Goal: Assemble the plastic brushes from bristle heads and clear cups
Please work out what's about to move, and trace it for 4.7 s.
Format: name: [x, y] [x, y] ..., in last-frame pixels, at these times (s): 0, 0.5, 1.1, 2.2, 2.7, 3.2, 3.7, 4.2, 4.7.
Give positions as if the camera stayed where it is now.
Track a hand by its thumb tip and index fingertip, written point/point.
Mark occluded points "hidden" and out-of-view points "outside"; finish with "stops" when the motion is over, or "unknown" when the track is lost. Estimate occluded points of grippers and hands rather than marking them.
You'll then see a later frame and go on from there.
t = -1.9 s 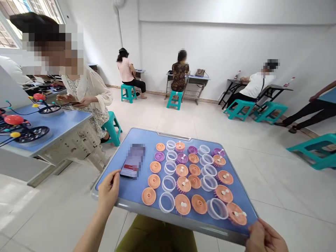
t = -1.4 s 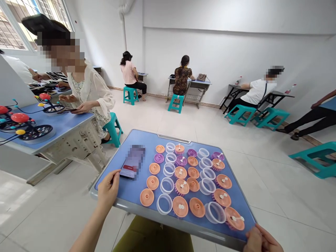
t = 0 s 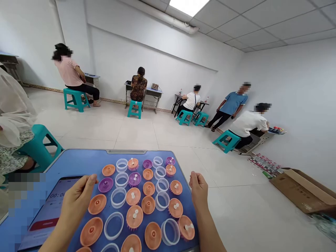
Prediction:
clear plastic cup: [122, 165] [122, 165] [122, 165] [120, 166] [115, 160] [113, 168] [111, 168] [114, 171] [111, 172]
peach brush head with pink bristles: [133, 165] [133, 165] [133, 165] [132, 164] [131, 158] [129, 165] [122, 167] [124, 168] [121, 168]
left hand: [96, 178]/[96, 185] [103, 180]/[101, 189] [101, 177]/[102, 179] [118, 174]/[122, 159] [114, 167]/[118, 157] [117, 177]/[119, 161] [119, 175]/[122, 163] [120, 179]/[122, 163] [118, 180]/[121, 163]
right hand: [193, 172]/[193, 181] [189, 175]/[198, 186] [186, 170]/[188, 174] [131, 172]/[128, 159] [128, 167]/[127, 152] [125, 176]/[121, 160] [119, 175]/[112, 163] [121, 167]/[121, 164] [117, 172]/[118, 164]

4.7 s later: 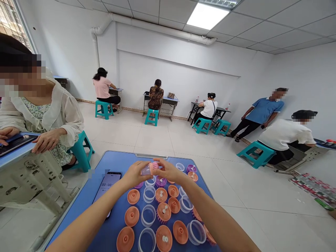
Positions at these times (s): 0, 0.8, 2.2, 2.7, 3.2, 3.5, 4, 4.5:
clear plastic cup: [146, 170] [148, 172] [114, 155] [120, 154] [128, 153] [133, 154] stops
peach brush head with pink bristles: [153, 168] [154, 172] [113, 151] [119, 150] [124, 148] [127, 151] [127, 152] [126, 155]
peach round lid: [139, 170] [139, 170] [139, 170] [137, 169] [135, 163] [139, 156] stops
left hand: [151, 177]/[152, 164] [150, 177]/[153, 166] [118, 154]/[111, 150] [125, 154]/[119, 149] [129, 150]/[128, 149] [134, 153]/[134, 149] [135, 156]/[135, 151] [135, 155]/[134, 154]
right hand: [153, 170]/[152, 164] [151, 167]/[152, 172] [153, 166]/[148, 165] [140, 177]/[133, 168] [133, 169]/[132, 160] [134, 163]/[137, 147] [138, 162]/[139, 150] [138, 163]/[137, 151]

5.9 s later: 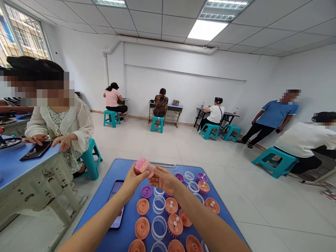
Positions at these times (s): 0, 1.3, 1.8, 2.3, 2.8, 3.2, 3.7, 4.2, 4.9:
clear plastic cup: [146, 168] [148, 171] [149, 174] [150, 171] [154, 174] [155, 179] [153, 178] [120, 161] [121, 160]
peach brush head with pink bristles: [141, 165] [144, 167] [145, 170] [155, 168] [162, 174] [161, 178] [157, 175] [119, 157] [121, 156]
peach round lid: [152, 172] [152, 176] [153, 178] [146, 172] [149, 174] [150, 179] [149, 181] [120, 163] [121, 162]
left hand: [150, 171]/[146, 163] [152, 175]/[145, 160] [152, 180]/[149, 166] [152, 179]/[152, 164] [152, 182]/[152, 167] [150, 187]/[153, 172] [149, 184]/[154, 173] [124, 162]/[119, 160] [123, 162]/[116, 158]
right hand: [154, 167]/[149, 171] [156, 173]/[152, 173] [157, 172]/[151, 181] [154, 178]/[152, 174] [155, 181]/[157, 168] [156, 176]/[155, 176] [150, 177]/[152, 173] [163, 173]/[161, 164] [163, 176]/[159, 173]

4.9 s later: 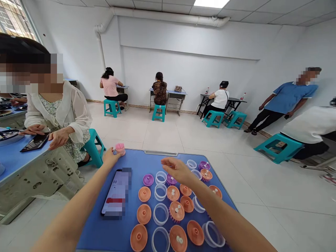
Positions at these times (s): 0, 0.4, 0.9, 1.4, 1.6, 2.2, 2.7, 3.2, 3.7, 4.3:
clear plastic cup: [161, 178] [161, 178] [161, 178] [161, 177] [161, 177] [160, 169] [155, 166] [157, 165] [156, 167] [155, 169]
purple bristle head: [172, 180] [172, 180] [172, 180] [174, 179] [174, 179] [173, 171] [171, 168] [172, 164] [175, 165] [171, 169]
left hand: [122, 152]/[115, 148] [141, 161]/[141, 157] [155, 180]/[160, 169] [156, 181]/[164, 169] [156, 182]/[164, 170] [159, 177]/[162, 167] [158, 173]/[158, 163] [162, 171]/[159, 160] [158, 170]/[155, 162] [156, 173]/[153, 161]
right hand: [164, 166]/[160, 163] [176, 170]/[170, 168] [181, 183]/[171, 170] [176, 184]/[167, 168] [176, 185]/[166, 169] [172, 177]/[167, 164] [168, 173]/[168, 159] [167, 169]/[168, 156] [169, 170]/[170, 156] [169, 175]/[170, 162]

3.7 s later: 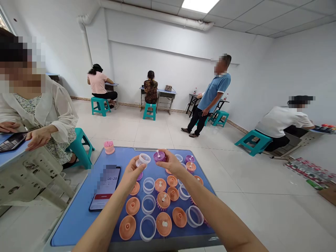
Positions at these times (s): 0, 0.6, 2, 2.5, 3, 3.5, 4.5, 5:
clear plastic cup: [143, 161] [142, 163] [144, 167] [144, 172] [144, 169] stops
purple bristle head: [160, 157] [156, 160] [152, 167] stops
left hand: [145, 164]/[144, 157] [144, 167]/[141, 156] [147, 168]/[145, 164] [145, 166]/[146, 172] [148, 172]/[146, 165] stops
right hand: [156, 164]/[157, 151] [156, 168]/[157, 156] [152, 174]/[149, 160] [151, 175]/[148, 163] [152, 172]/[151, 160] [151, 170]/[151, 160] [154, 164]/[151, 165] [152, 170]/[150, 161]

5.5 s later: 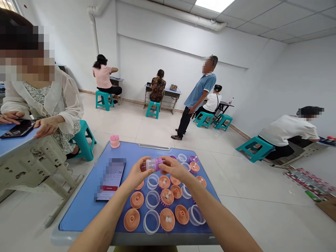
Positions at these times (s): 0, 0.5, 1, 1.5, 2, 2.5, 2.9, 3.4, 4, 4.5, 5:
clear plastic cup: [151, 165] [150, 164] [152, 164] [158, 158] [154, 164] [156, 164] [155, 165] [155, 167] [155, 169] stops
purple bristle head: [159, 165] [158, 164] [160, 163] [166, 160] [163, 163] [164, 163] [163, 163] [162, 165] stops
purple round lid: hidden hidden hidden [142, 169] [144, 166] [148, 164] [147, 166] [149, 169] [149, 170] [148, 170] [150, 173]
left hand: [155, 170]/[151, 159] [154, 168]/[151, 159] [154, 169]/[150, 154] [143, 174]/[142, 162] [143, 171]/[147, 162] [153, 172]/[151, 157] [152, 173]/[150, 156] [152, 176]/[151, 156] [152, 178]/[152, 157] [154, 179]/[152, 158] [155, 181]/[155, 163]
right hand: [159, 164]/[157, 162] [159, 163]/[156, 161] [158, 163]/[157, 159] [164, 159]/[163, 155] [161, 167]/[160, 157] [163, 167]/[161, 158] [164, 168]/[161, 157] [163, 170]/[160, 160] [162, 172]/[159, 161] [159, 174]/[156, 162] [161, 173]/[156, 163]

